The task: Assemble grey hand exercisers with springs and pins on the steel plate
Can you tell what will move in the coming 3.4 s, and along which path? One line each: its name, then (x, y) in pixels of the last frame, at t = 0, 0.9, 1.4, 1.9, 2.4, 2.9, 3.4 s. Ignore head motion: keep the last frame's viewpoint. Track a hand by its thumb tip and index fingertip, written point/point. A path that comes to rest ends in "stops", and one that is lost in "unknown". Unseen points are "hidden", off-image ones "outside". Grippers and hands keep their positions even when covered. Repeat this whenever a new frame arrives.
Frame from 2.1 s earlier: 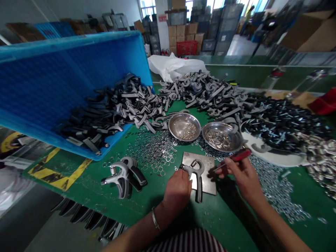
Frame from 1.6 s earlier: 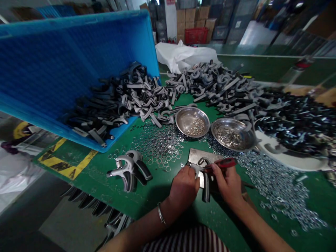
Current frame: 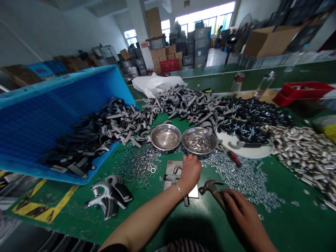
wooden-handled claw hammer: (223, 203) (217, 201) (218, 201) (215, 203) (208, 206) (194, 206) (179, 192)
left hand: (198, 165)/(198, 168) (177, 175)/(175, 177) (177, 179)/(178, 177) (174, 189)/(180, 178) (173, 189)/(180, 178) (171, 180)/(177, 177) (168, 179)/(173, 174)
right hand: (224, 195)/(220, 194) (225, 206)/(223, 201) (222, 211)/(222, 201) (223, 209)/(217, 211) (221, 213)/(218, 219) (212, 217)/(209, 205) (203, 199)/(200, 192)

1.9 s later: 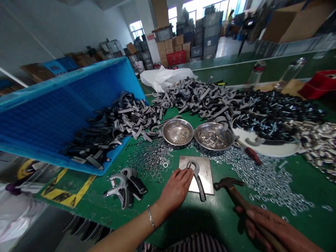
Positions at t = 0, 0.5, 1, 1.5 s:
grey and black hand exerciser: (195, 176) (194, 177) (191, 177) (188, 177)
wooden-handled claw hammer: (244, 204) (237, 207) (218, 205) (201, 190)
left hand: (189, 184)/(194, 174) (187, 185)/(194, 174) (186, 175)/(192, 173) (183, 175)/(187, 169)
right hand: (245, 209)/(237, 210) (244, 213)/(239, 218) (232, 216)/(227, 203) (224, 197)/(218, 189)

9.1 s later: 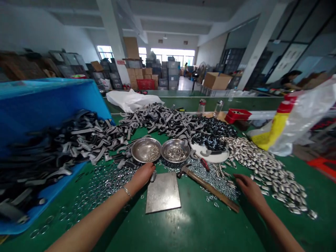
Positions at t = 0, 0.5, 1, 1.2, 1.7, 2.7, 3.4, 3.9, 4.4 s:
grey exerciser handle with spring slot: (153, 176) (146, 185) (137, 200) (147, 199) (152, 198) (152, 210) (151, 198) (126, 220) (124, 196)
steel coil spring: hidden hidden (187, 173) (172, 184) (171, 191) (165, 197) (160, 194) (121, 204) (117, 194)
right hand: (236, 178)/(232, 176) (229, 183)/(227, 183) (192, 172)/(190, 174) (172, 181)/(172, 182) (169, 190)/(168, 191) (164, 197)/(166, 199) (157, 194)/(159, 192) (140, 191)/(140, 193) (143, 185)/(142, 185)

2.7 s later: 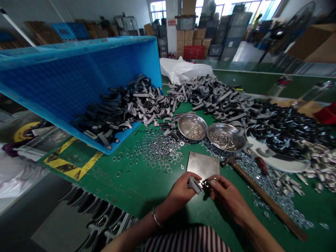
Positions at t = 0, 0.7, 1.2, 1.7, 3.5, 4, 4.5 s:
grey exerciser handle with spring slot: (194, 185) (194, 175) (175, 183) (176, 163) hidden hidden (201, 170)
steel coil spring: (210, 181) (208, 177) (171, 168) (170, 159) hidden hidden (196, 162)
left hand: (200, 189)/(200, 180) (200, 183)/(197, 172) (174, 173)/(177, 180) (175, 158)/(179, 162) unknown
right hand: (211, 181)/(210, 183) (206, 176)/(206, 174) (185, 164)/(184, 166) (192, 161)/(189, 160) (254, 135)/(256, 130) unknown

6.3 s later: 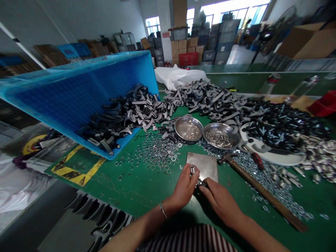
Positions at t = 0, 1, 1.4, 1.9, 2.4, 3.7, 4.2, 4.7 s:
wooden-handled claw hammer: (259, 188) (250, 177) (248, 177) (250, 181) (245, 179) (252, 193) stops
grey exerciser handle with spring slot: (197, 179) (200, 166) (200, 166) (199, 168) (198, 167) hidden hidden (209, 181)
steel coil spring: (193, 170) (206, 165) (206, 165) (206, 165) (206, 165) hidden hidden (209, 165)
grey hooked exerciser handle: hidden hidden hidden hidden hidden (183, 114) (182, 114) (183, 162)
right hand: (200, 187)/(202, 192) (242, 182)/(238, 185) (247, 176)/(247, 175) (243, 178)/(244, 182) (237, 181)/(231, 162) unknown

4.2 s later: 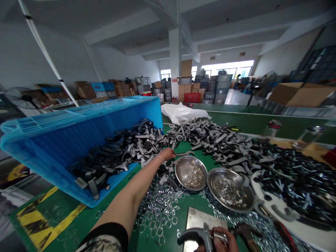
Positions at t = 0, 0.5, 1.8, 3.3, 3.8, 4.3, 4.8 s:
steel coil spring: hidden (218, 250) outside hidden hidden hidden hidden
grey hooked exerciser handle: (183, 154) (181, 238) outside (197, 234) (203, 230) (205, 231) (202, 230)
left hand: (177, 151)/(176, 149) outside/(169, 243) outside (227, 192)/(224, 190) (207, 229)/(204, 230) (206, 242)/(201, 240) outside/(208, 243)

